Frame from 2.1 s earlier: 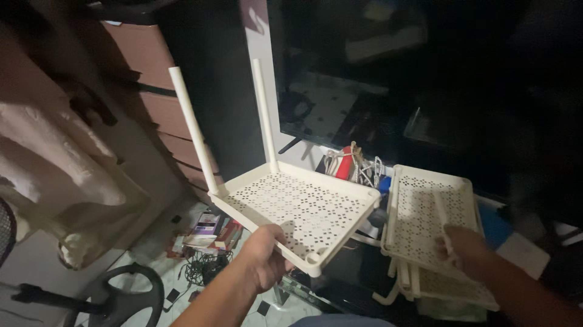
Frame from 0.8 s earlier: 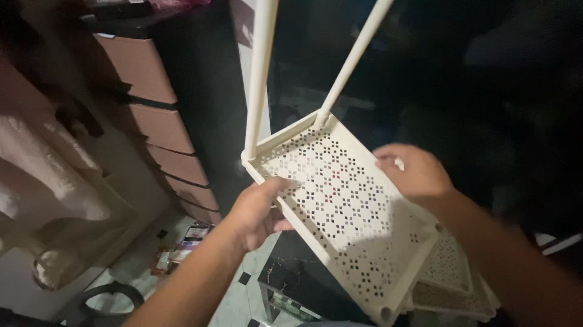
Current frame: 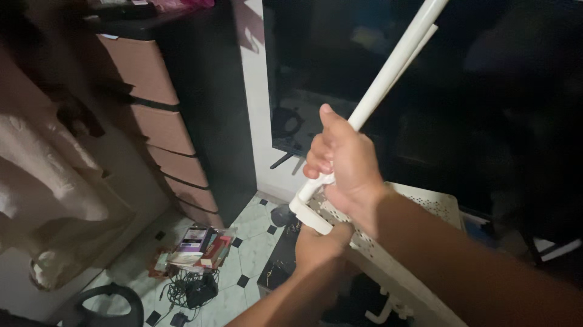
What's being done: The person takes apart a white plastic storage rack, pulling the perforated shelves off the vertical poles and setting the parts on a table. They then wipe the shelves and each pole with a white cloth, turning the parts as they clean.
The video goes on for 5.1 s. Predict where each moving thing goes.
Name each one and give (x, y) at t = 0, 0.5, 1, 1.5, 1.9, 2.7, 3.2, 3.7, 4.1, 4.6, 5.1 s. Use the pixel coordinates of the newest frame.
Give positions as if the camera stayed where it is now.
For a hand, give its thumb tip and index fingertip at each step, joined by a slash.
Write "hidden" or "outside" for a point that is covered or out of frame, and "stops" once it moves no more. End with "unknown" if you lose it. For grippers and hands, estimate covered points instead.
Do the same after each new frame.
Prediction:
white perforated shelf with caster wheels: (373, 245) (378, 232) (401, 229) (426, 223) (336, 223) (317, 239) (372, 231) (392, 236) (386, 224) (333, 219) (262, 215)
white plastic pole: (369, 102) (350, 94) (340, 109) (330, 106) (465, 123) (394, 203) hidden hidden hidden hidden hidden
white plastic pole: (394, 82) (382, 71) (372, 83) (389, 65) (289, 104) (286, 113) (428, 79) (409, 77) (422, 68) (469, 72) hidden
small white cloth: (326, 179) (332, 175) (336, 196) (340, 216) (468, 198) hidden hidden (388, 139) (365, 128) (446, 132) (427, 122)
left hand: (348, 227)/(340, 213) (360, 223)/(360, 220) (354, 236)/(355, 241) (351, 242)/(361, 242) (297, 233)/(294, 234) (280, 242)/(280, 237) (334, 254)/(325, 232) (336, 247)/(344, 226) (355, 237)/(349, 209) (281, 215)/(280, 211) (212, 214)/(212, 215)
right hand: (325, 107)/(340, 145) (313, 106)/(341, 144) (298, 145)/(311, 182) (298, 160)/(320, 185) (462, 139)/(439, 155) (422, 182)/(422, 184) (366, 103)/(369, 102) (370, 83)/(367, 87) (376, 76)/(376, 77) (449, 86)/(438, 101) (446, 214)/(440, 221)

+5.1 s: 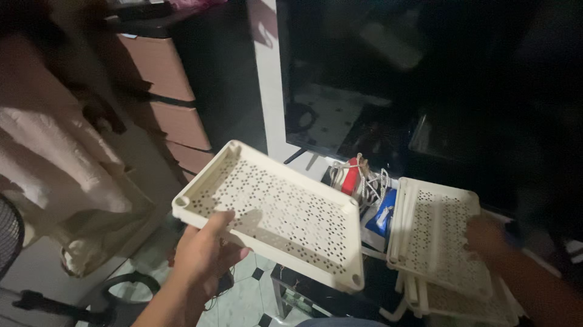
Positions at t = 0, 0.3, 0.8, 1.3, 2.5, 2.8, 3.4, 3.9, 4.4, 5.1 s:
white perforated shelf with caster wheels: (276, 215) (293, 206) (360, 181) (388, 181) (398, 191) (395, 196) (386, 205) (396, 200) (386, 208) (401, 204)
small white cloth: (447, 124) (431, 116) (394, 99) (297, 143) (293, 146) (316, 129) (331, 118) (348, 99) (328, 118) (282, 140)
left hand: (227, 212)/(227, 214) (238, 204)/(235, 209) (275, 180)/(285, 173) (299, 179)/(307, 178) (312, 192)/(324, 185) (314, 186)/(323, 186) (313, 188)/(324, 188) (314, 196)/(326, 192) (316, 191)/(323, 186) (321, 202)/(328, 195)
right hand: (467, 221)/(461, 228) (471, 221)/(471, 220) (397, 97)/(405, 73) (271, 147)/(261, 135) (279, 150)/(285, 121) (299, 129)/(308, 109) (323, 114)/(332, 95) (333, 94)/(348, 72) (311, 115)/(326, 94) (278, 150)/(269, 142)

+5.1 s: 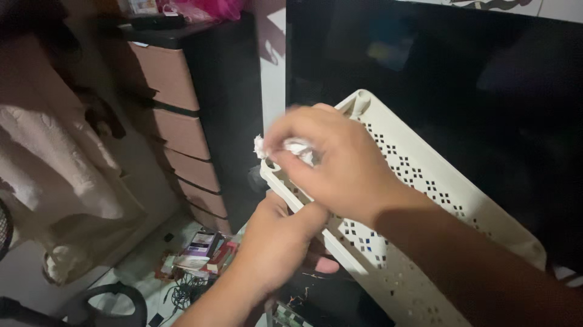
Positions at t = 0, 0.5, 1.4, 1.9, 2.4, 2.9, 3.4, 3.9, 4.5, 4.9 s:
white perforated shelf with caster wheels: (401, 213) (396, 209) (362, 197) (324, 136) (305, 98) (337, 106) (360, 133) (366, 165) (347, 151) (353, 162)
small white cloth: (290, 147) (416, 85) (422, 158) (425, 190) (382, 204) (347, 190) (321, 167) (305, 167) (386, 152) (360, 147)
left hand: (324, 209)/(329, 202) (324, 207)/(330, 208) (306, 191)/(304, 179) (263, 165)/(265, 142) (241, 143)/(235, 118) (264, 127)/(265, 128) (290, 145)/(288, 145) (265, 139)/(292, 152) (254, 135)/(278, 137) (257, 142)/(281, 151)
right hand: (285, 156)/(278, 149) (409, 78)/(411, 65) (412, 192)/(414, 192) (422, 196)/(417, 194) (369, 212)/(367, 209) (325, 194)/(311, 187) (301, 171)/(300, 150) (297, 174)/(281, 146) (374, 161)/(368, 136) (354, 151)/(346, 130)

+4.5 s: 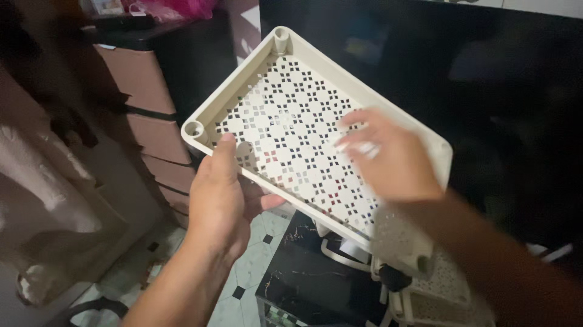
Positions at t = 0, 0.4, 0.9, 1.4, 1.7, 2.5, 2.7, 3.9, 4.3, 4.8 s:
white perforated shelf with caster wheels: (321, 150) (327, 161) (336, 168) (339, 187) (341, 192) (362, 204) (355, 214) (324, 218) (316, 170) (328, 156)
small white cloth: (360, 148) (334, 145) (337, 132) (324, 138) (324, 138) (271, 162) (317, 122) hidden (456, 124) (403, 98)
left hand: (225, 139)/(252, 141) (229, 147)/(255, 154) (236, 156)/(259, 162) (243, 161)/(266, 173) (255, 170)/(269, 172) (267, 182)/(284, 186) (271, 188)/(285, 187) (252, 186)/(266, 198) (214, 156)/(235, 156) (219, 137)/(244, 144)
right hand: (350, 158)/(343, 134) (328, 149)/(319, 129) (338, 132)/(339, 104) (334, 138)/(324, 126) (320, 147)/(316, 134) (275, 166)/(270, 157) (313, 124)/(311, 118) (399, 278)/(406, 282) (479, 123)/(459, 131) (385, 125)/(377, 112)

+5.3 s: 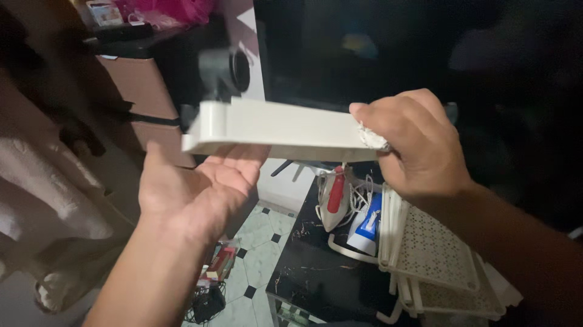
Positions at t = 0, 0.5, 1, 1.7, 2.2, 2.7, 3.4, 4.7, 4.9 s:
white perforated shelf with caster wheels: (305, 127) (297, 152) (323, 114) (271, 133) (273, 164) (280, 195) (280, 208) (268, 212) (264, 217)
small white cloth: (372, 138) (368, 160) (339, 156) (268, 229) (277, 123) (279, 131) (287, 189) (336, 144) (269, 157)
left hand: (154, 150)/(233, 131) (209, 144)/(249, 138) (245, 164)/(264, 152) (180, 148)/(228, 135) (214, 131)/(250, 185) (244, 146)/(267, 197) (260, 162)/(279, 203) (162, 131)/(200, 175) (198, 136)/(214, 184)
right hand: (380, 138)/(361, 118) (368, 167)/(360, 149) (356, 158)/(339, 154) (286, 221)/(273, 221) (296, 123)/(280, 122) (276, 128)/(275, 111) (275, 189)/(275, 178) (332, 144)/(328, 133) (284, 162)/(278, 151)

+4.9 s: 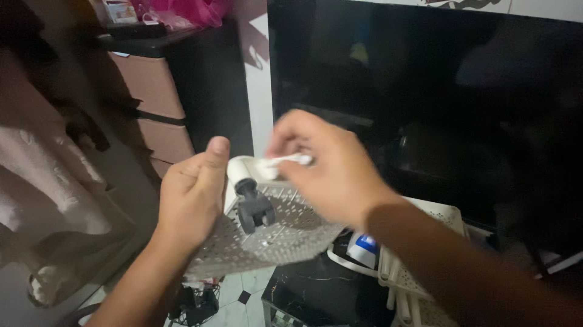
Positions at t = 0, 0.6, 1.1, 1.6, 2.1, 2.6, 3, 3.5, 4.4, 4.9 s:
white perforated shelf with caster wheels: (273, 223) (271, 215) (261, 210) (284, 195) (283, 224) (285, 210) (278, 202) (271, 201) (269, 182) (275, 178)
small white cloth: (281, 164) (293, 164) (375, 163) (417, 108) (309, 135) (359, 150) (350, 151) (317, 149) (415, 171) (379, 148)
left hand: (215, 141)/(226, 188) (212, 126)/(222, 176) (138, 113)/(179, 150) (146, 140)/(162, 158) (287, 141)/(289, 166) (248, 123)/(260, 151) (239, 123)/(247, 154) (230, 124)/(230, 152) (121, 83)/(195, 103) (119, 106)/(196, 109)
right hand: (295, 169)/(290, 159) (304, 166)/(301, 156) (380, 162)/(378, 155) (411, 121)/(400, 121) (310, 146)/(307, 131) (354, 158)/(355, 153) (340, 154)/(341, 147) (319, 156)/(318, 148) (419, 157)/(405, 169) (382, 131)/(368, 129)

